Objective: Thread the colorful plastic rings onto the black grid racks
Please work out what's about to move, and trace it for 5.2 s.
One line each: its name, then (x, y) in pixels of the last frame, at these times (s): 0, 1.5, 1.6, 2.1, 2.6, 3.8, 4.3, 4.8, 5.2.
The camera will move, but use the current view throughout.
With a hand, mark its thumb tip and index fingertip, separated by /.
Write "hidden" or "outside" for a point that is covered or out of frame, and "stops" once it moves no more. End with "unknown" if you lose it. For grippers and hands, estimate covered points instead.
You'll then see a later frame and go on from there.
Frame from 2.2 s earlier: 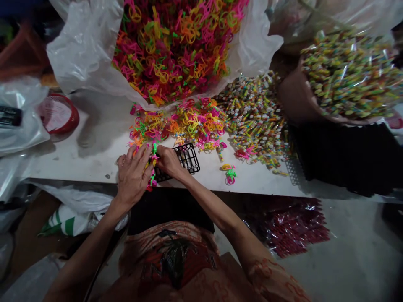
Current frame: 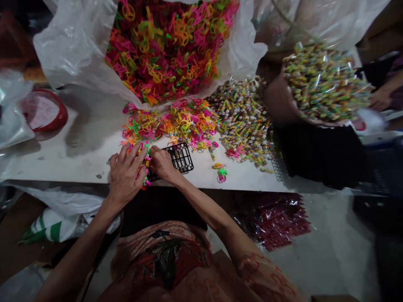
green, pink and orange plastic ring toy: (221, 171) (221, 171) (221, 171) (221, 175) (224, 170) (211, 168) (207, 171) (209, 170) (173, 167)
wrapped candy stick: hidden (231, 145) (233, 149) (233, 159) (232, 174) (211, 170) hidden hidden hidden
left hand: (144, 164)/(149, 146) (154, 166)/(159, 148) (178, 175)/(184, 156) (222, 172)/(222, 170) (228, 172)/(216, 166) (216, 168)/(204, 169) (213, 168)/(198, 171) (206, 169)/(198, 173) (155, 141)/(152, 129)
right hand: (150, 159)/(146, 156) (232, 150)/(229, 150) (237, 156)/(234, 158) (224, 176)/(221, 172) (231, 178)/(227, 172) (211, 173)/(205, 167) (203, 172)/(200, 166) (201, 172)/(198, 169) (170, 171)/(168, 171)

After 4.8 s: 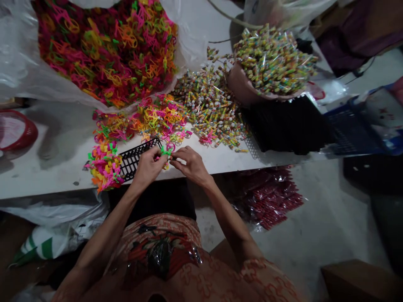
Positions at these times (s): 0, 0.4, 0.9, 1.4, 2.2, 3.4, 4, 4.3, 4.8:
green, pink and orange plastic ring toy: (167, 154) (140, 159) (131, 161) (135, 156) (128, 172) (118, 179) stops
left hand: (168, 155)/(162, 160) (103, 133)/(104, 125) (122, 165)/(124, 150) (116, 163)/(124, 149) (120, 163)/(124, 148) (117, 155)/(121, 140) (114, 160)/(117, 143) (113, 162)/(113, 141) (115, 161)/(115, 139)
right hand: (168, 159)/(166, 158) (143, 165)/(141, 166) (138, 167)/(135, 167) (135, 166)/(136, 165) (131, 174)/(128, 176) (153, 161)/(148, 159) (189, 132)/(185, 132) (188, 146)/(186, 145) (201, 133)/(199, 138)

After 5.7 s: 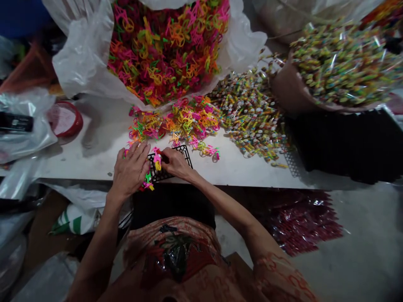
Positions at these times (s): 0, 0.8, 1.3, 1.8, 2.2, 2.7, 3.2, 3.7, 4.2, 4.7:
pink and red plastic ring toy: (157, 159) (159, 151) (153, 154) (157, 148) (154, 159) (152, 155) (155, 156) (155, 156) (155, 154) (158, 160)
left hand: (147, 161)/(151, 144) (146, 160)/(147, 140) (148, 160)/(150, 143) (151, 148)/(149, 146) (151, 151)/(142, 150) (152, 151)/(144, 149) (153, 149)/(146, 148) (155, 148)/(149, 147) (152, 148)/(147, 148) (157, 153)/(152, 151)
right hand: (161, 161)/(160, 161) (155, 159)/(161, 159) (154, 155)/(154, 159) (157, 154)/(156, 149) (163, 155)/(155, 160) (161, 160)/(153, 159) (159, 166)/(152, 162) (158, 167)/(152, 161) (153, 164)/(158, 156) (155, 170)/(158, 166)

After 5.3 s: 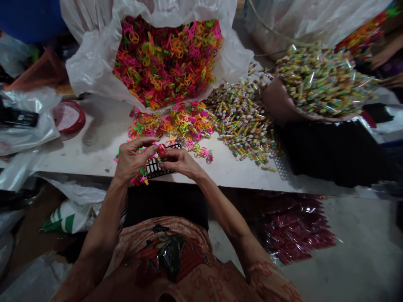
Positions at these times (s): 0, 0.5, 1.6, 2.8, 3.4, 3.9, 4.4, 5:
pink and red plastic ring toy: (159, 152) (155, 145) hidden hidden hidden hidden hidden hidden
pink and purple plastic ring toy: (207, 154) (207, 154) hidden (189, 160) (188, 165) (190, 165) (189, 166) (186, 161)
wrapped candy stick: hidden hidden hidden (227, 129) (202, 161) (201, 161) (201, 164) (197, 163)
left hand: (159, 146)/(157, 141) (145, 154)/(150, 147) (144, 157)/(151, 145) (196, 158)/(191, 159) (195, 159)/(189, 159) (196, 159)/(189, 159) (197, 163)/(188, 163) (194, 158)/(186, 157)
right hand: (156, 165)/(155, 162) (151, 153)/(153, 151) (195, 147)/(191, 143) (224, 135)/(221, 135) (200, 161)/(198, 160) (203, 160)/(199, 159) (202, 164)/(201, 163) (193, 164)/(193, 163)

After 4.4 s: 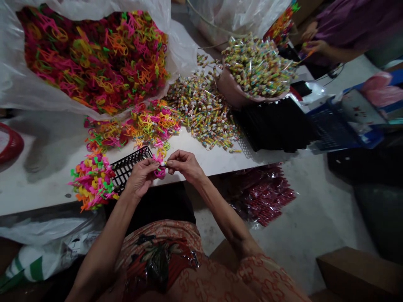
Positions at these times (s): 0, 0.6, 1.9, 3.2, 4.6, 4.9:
pink and purple plastic ring toy: (159, 168) (154, 163) (137, 163) (124, 182) hidden hidden
yellow, lime and pink plastic ring toy: (162, 149) (162, 149) (162, 149) (162, 149) (155, 158) (136, 157)
left hand: (163, 163)/(156, 165) (158, 159)/(153, 160) (83, 162)/(92, 154) (116, 174)/(123, 163) (118, 177)/(124, 173) (118, 176)/(123, 173)
right hand: (167, 163)/(169, 162) (160, 165)/(162, 164) (139, 176)/(142, 173) (123, 188)/(120, 185) (164, 160)/(159, 159) (140, 166)/(141, 162)

